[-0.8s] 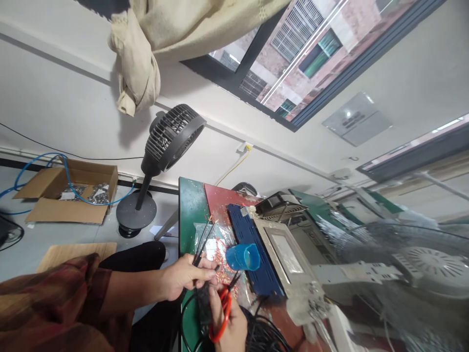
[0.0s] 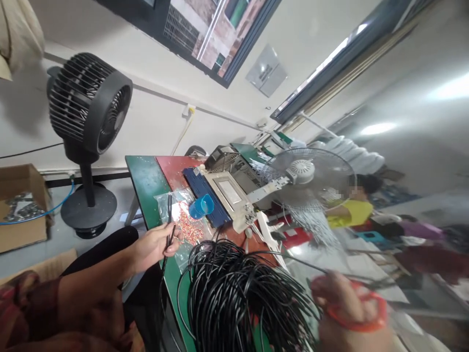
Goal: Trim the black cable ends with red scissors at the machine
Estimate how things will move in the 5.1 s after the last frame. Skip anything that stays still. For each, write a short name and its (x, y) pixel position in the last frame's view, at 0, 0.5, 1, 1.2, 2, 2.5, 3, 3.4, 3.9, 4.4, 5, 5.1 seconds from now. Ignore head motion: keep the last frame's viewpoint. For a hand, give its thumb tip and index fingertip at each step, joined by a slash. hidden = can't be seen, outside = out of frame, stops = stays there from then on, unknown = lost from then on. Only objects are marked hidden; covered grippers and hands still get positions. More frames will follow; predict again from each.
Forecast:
red-handled scissors: (217, 251) (236, 251) (203, 246) (204, 246) (203, 248) (205, 246) (201, 246) (196, 249) (205, 244) stops
left hand: (176, 225)/(177, 230) (181, 233)/(179, 236) (184, 244)/(181, 248) (186, 242)/(183, 250) (187, 241)/(186, 245) (191, 239)/(189, 245) (186, 224)/(184, 230) (186, 228)/(183, 233) (188, 231)/(186, 231) (191, 241)/(188, 244) (191, 235)/(186, 242) (190, 234)/(186, 241)

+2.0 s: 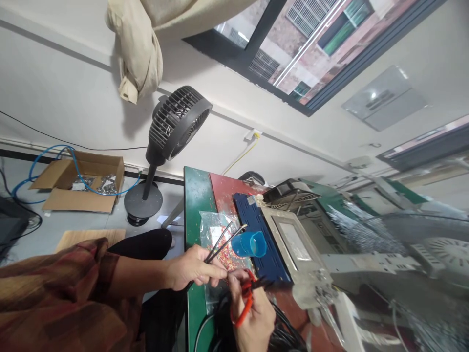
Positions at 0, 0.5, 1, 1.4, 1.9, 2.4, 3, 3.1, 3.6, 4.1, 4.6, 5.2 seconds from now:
red-handled scissors: (245, 295) (248, 293) (240, 289) (234, 290) (246, 290) (245, 291) (242, 289) (242, 289) (239, 288) (240, 294) (240, 295) (239, 290)
small bunch of black cables: (208, 259) (211, 260) (208, 245) (208, 247) (211, 251) (213, 262) (214, 260) (214, 259) (212, 259) (213, 262) (212, 263) (214, 258)
left hand: (228, 274)/(224, 278) (233, 274)/(228, 280) (231, 254)/(225, 258) (228, 257)/(222, 261) (230, 262)/(226, 261) (232, 277)/(225, 278) (233, 270)/(224, 274) (233, 269)/(224, 272) (230, 267)/(221, 271) (233, 275)/(223, 278) (230, 276)/(227, 279) (231, 271)/(225, 273)
right hand: (230, 278)/(229, 276) (233, 277)/(231, 272) (233, 285)/(224, 278) (224, 281)/(214, 284) (231, 273)/(228, 293) (237, 272)/(234, 283) (232, 271)/(227, 286) (231, 270)/(227, 286) (228, 269)/(224, 284) (233, 274)/(228, 291) (232, 275)/(228, 292) (235, 271)/(228, 284)

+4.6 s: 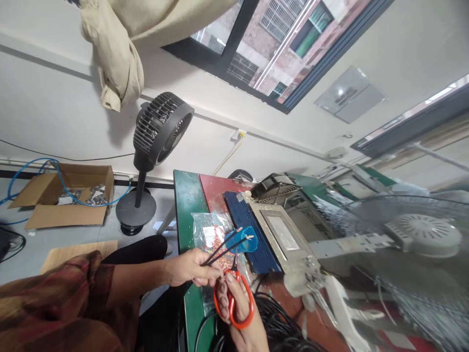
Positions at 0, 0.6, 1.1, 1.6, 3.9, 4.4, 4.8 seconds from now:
red-handled scissors: (234, 292) (233, 287) (235, 286) (233, 284) (271, 253) (278, 252) (346, 252)
small bunch of black cables: (205, 264) (207, 259) (207, 258) (204, 259) (194, 239) stops
single black cable: hidden (214, 275) (215, 272) (213, 273) (260, 267) (263, 267) (336, 285)
left hand: (222, 275)/(221, 279) (224, 269)/(218, 273) (224, 267)/(222, 268) (225, 267)/(221, 267) (200, 236)/(205, 245) (203, 240)/(205, 245) (204, 241)/(202, 249)
right hand: (226, 274)/(223, 291) (228, 270)/(223, 283) (230, 267)/(222, 286) (226, 265)/(218, 286) (259, 245)/(259, 260) (267, 243)/(266, 259) (322, 235)/(323, 252)

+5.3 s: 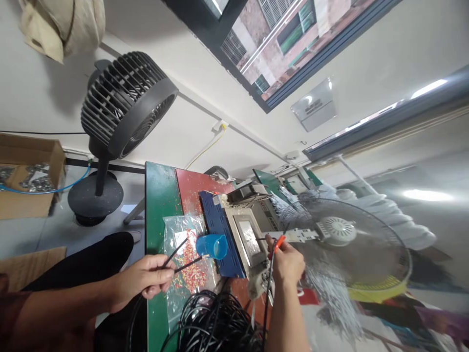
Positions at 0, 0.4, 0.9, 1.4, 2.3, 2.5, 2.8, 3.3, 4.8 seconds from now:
red-handled scissors: (280, 242) (279, 243) (279, 243) (279, 243) (279, 243) (279, 243) (280, 244) (282, 248) outside
small bunch of black cables: (166, 269) (166, 273) (166, 275) (166, 275) (166, 276) (165, 276) (166, 276) (163, 280) hidden
single black cable: (270, 272) (268, 273) (268, 272) (268, 272) (268, 272) (268, 272) (269, 272) (267, 276) outside
left hand: (174, 273)/(171, 280) (175, 278)/(173, 283) (176, 279)/(172, 284) (175, 279)/(172, 284) (175, 279)/(171, 284) (175, 280)/(171, 284) (175, 280)/(171, 284) (175, 284)/(171, 291) unknown
right hand: (268, 234)/(270, 243) (268, 236)/(269, 245) (268, 236)/(268, 245) (268, 236)/(268, 246) (268, 235)/(269, 243) (268, 235)/(269, 242) (269, 236)/(270, 244) (271, 238)/(269, 247) outside

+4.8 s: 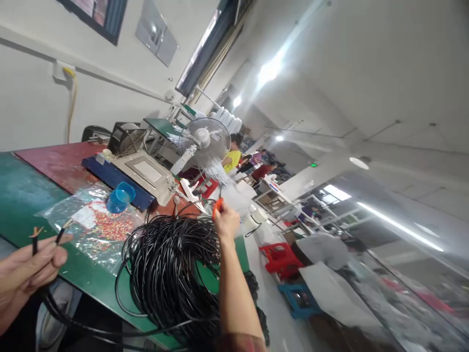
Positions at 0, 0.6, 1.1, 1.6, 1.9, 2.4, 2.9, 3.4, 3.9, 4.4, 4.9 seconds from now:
red-handled scissors: (219, 204) (183, 220) (134, 241) (138, 235) (126, 247) (122, 250) (135, 237) (131, 244) (130, 248) stops
small bunch of black cables: hidden hidden (86, 263) (84, 251) (69, 249) (73, 246) (92, 246) (96, 252) stops

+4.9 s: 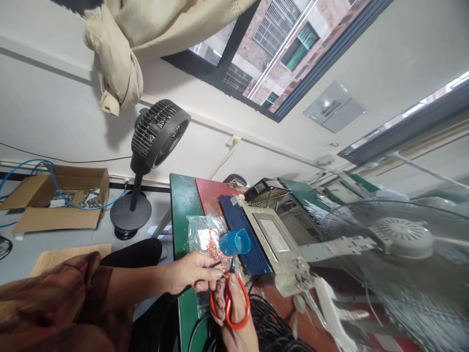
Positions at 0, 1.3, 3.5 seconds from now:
red-handled scissors: (231, 295) (234, 297) (269, 258)
small bunch of black cables: (208, 269) (208, 268) (183, 248)
single black cable: (212, 280) (214, 279) (253, 274)
left hand: (224, 274)/(216, 282) (222, 277)/(221, 279) (195, 240)/(199, 253)
right hand: (230, 274)/(222, 289) (229, 279)/(222, 290) (256, 244)/(256, 262)

